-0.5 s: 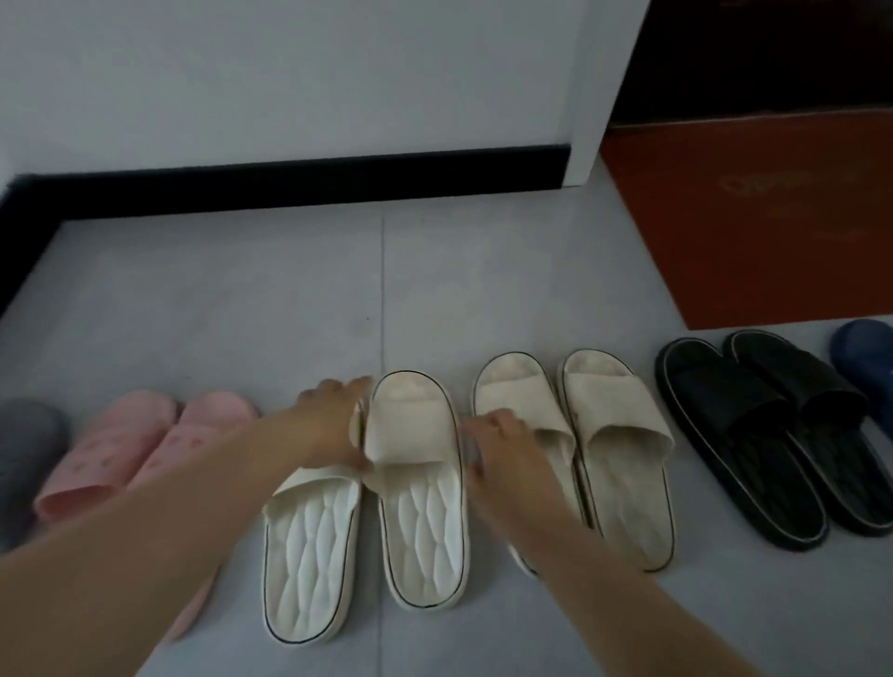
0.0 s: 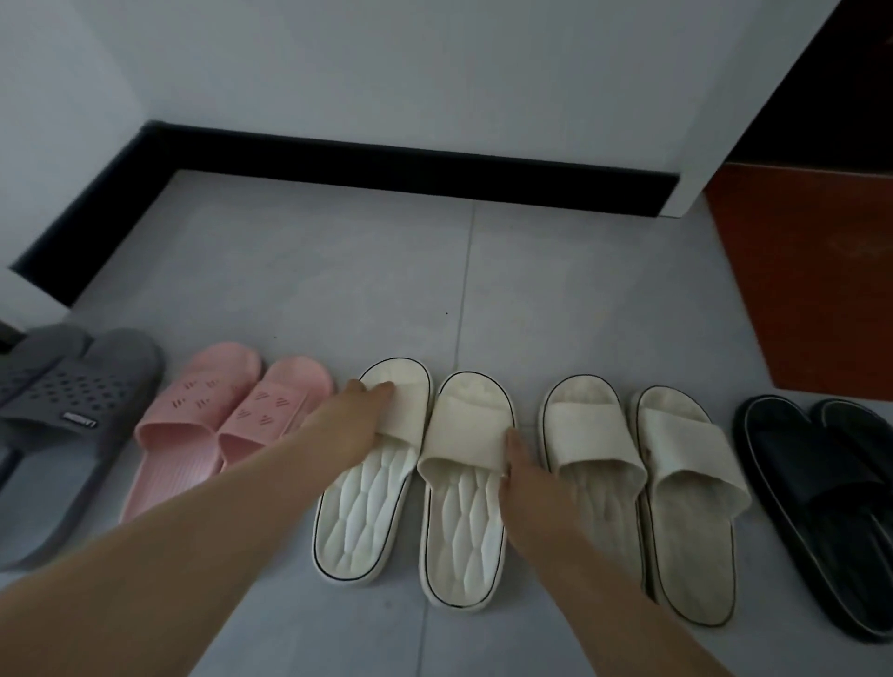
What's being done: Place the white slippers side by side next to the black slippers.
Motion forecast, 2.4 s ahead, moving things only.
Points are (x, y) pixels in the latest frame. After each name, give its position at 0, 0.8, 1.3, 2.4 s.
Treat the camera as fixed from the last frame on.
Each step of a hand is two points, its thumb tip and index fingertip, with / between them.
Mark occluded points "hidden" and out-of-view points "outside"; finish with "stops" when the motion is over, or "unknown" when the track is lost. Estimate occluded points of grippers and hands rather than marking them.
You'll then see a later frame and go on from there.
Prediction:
pink slipper: (265, 430) (251, 458) (247, 456) (260, 435)
left hand: (373, 429)/(387, 385) (155, 430)/(156, 397) (144, 425)/(155, 402) (392, 438)/(397, 380)
right hand: (508, 472)/(511, 420) (282, 462)/(277, 398) (283, 446)/(267, 400) (499, 481)/(517, 437)

